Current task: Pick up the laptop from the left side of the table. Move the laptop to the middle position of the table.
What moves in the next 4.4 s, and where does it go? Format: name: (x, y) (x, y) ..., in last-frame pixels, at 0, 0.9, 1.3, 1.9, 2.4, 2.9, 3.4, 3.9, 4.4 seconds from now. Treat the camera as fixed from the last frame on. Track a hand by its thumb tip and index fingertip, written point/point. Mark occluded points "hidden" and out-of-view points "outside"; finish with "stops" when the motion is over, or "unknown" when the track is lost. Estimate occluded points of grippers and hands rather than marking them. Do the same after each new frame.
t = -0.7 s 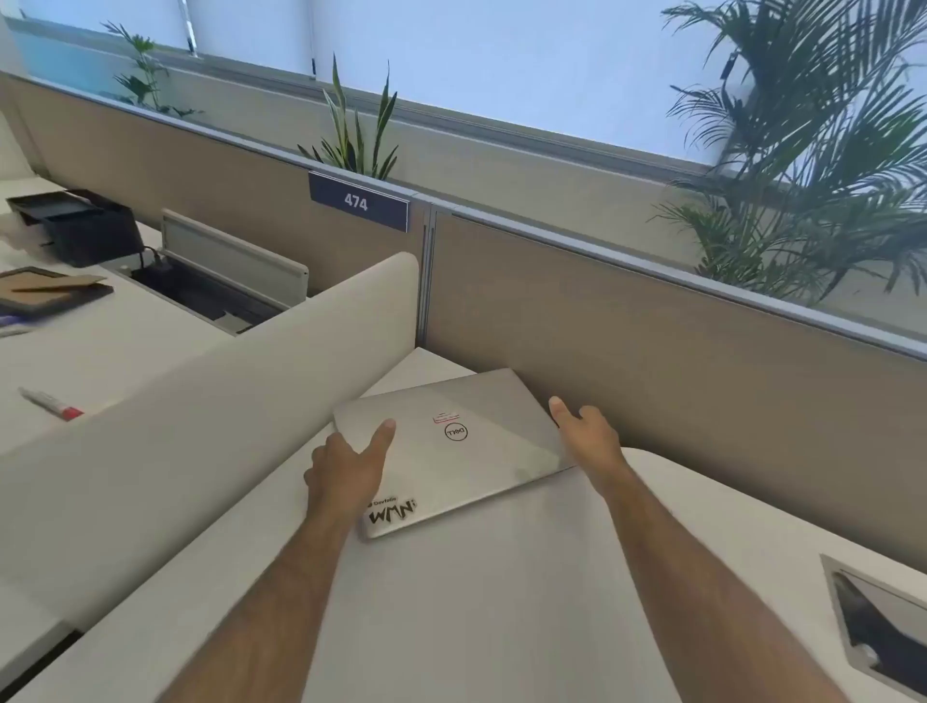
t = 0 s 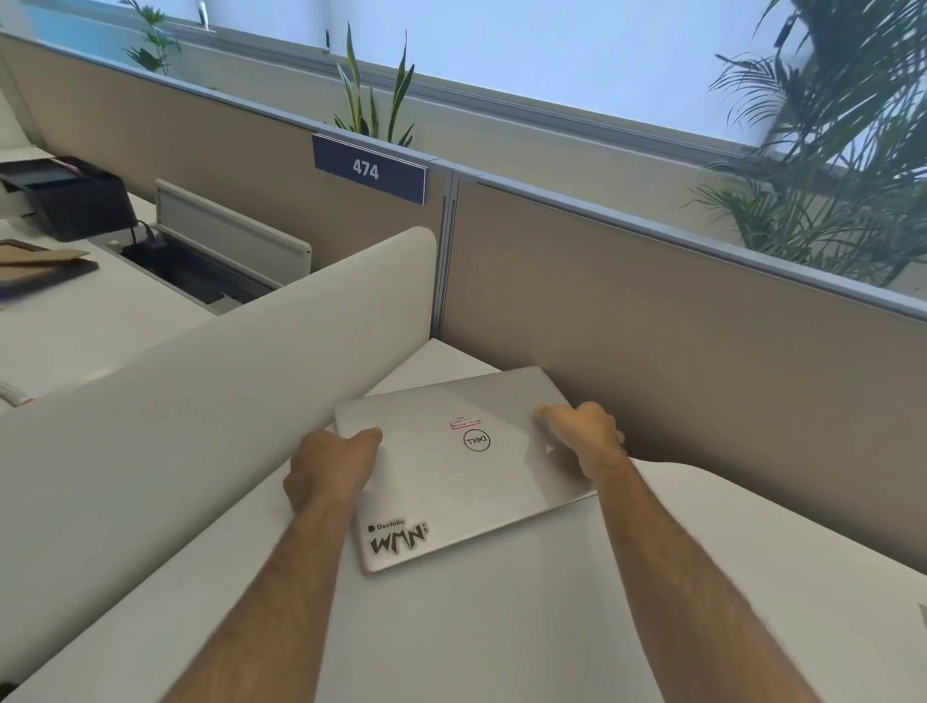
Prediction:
silver Dell laptop: (471, 454) (494, 483) (525, 534) outside outside outside outside outside outside
left hand: (374, 428)/(352, 450) (377, 474)/(362, 486) (385, 514)/(364, 521) (425, 648)/(391, 658) outside outside outside outside outside
right hand: (540, 408)/(570, 421) (570, 437)/(601, 445) (618, 486)/(648, 493) (744, 660)/(798, 676) outside outside outside outside outside

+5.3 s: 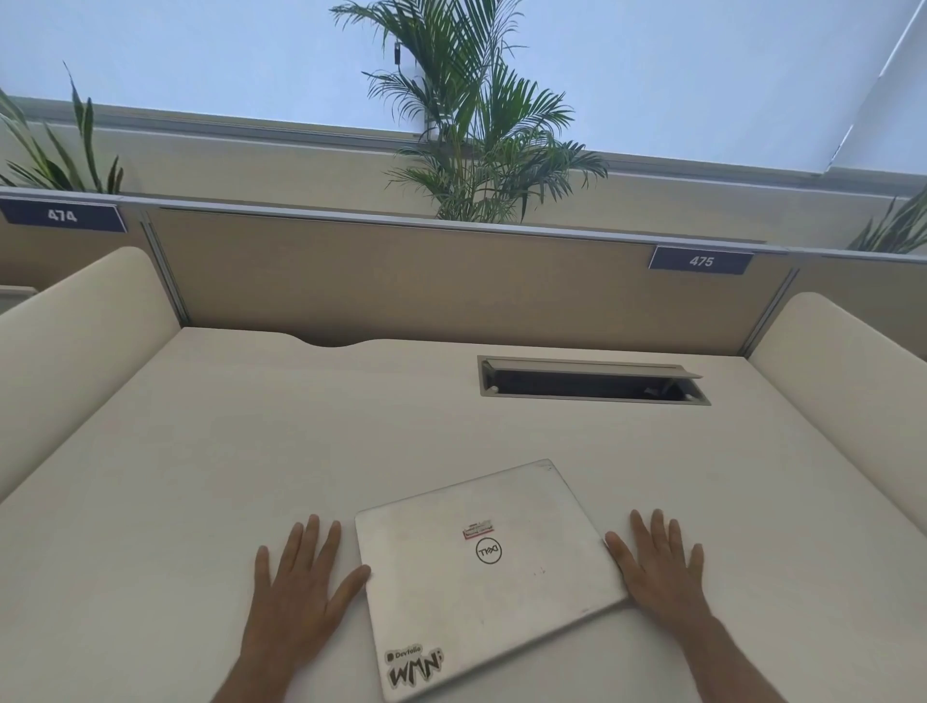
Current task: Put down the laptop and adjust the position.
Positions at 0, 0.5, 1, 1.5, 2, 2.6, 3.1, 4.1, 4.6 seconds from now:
silver Dell laptop: (484, 565) (484, 565) (483, 566) (484, 565) (481, 556) (478, 544) (478, 541) (479, 501) (478, 472)
left hand: (358, 574)/(330, 516) (364, 566)/(334, 519) (384, 546)/(359, 559) (391, 532)/(363, 549) (364, 542)/(370, 544) (367, 512)/(362, 509) (371, 506)/(372, 514) (382, 470)/(385, 468) (390, 441)/(393, 443)
right hand: (616, 540)/(640, 510) (610, 534)/(635, 512) (566, 504)/(587, 513) (539, 514)/(580, 511) (546, 522)/(575, 524) (546, 529)/(582, 537) (546, 527)/(588, 533) (543, 492)/(573, 502) (537, 464)/(569, 473)

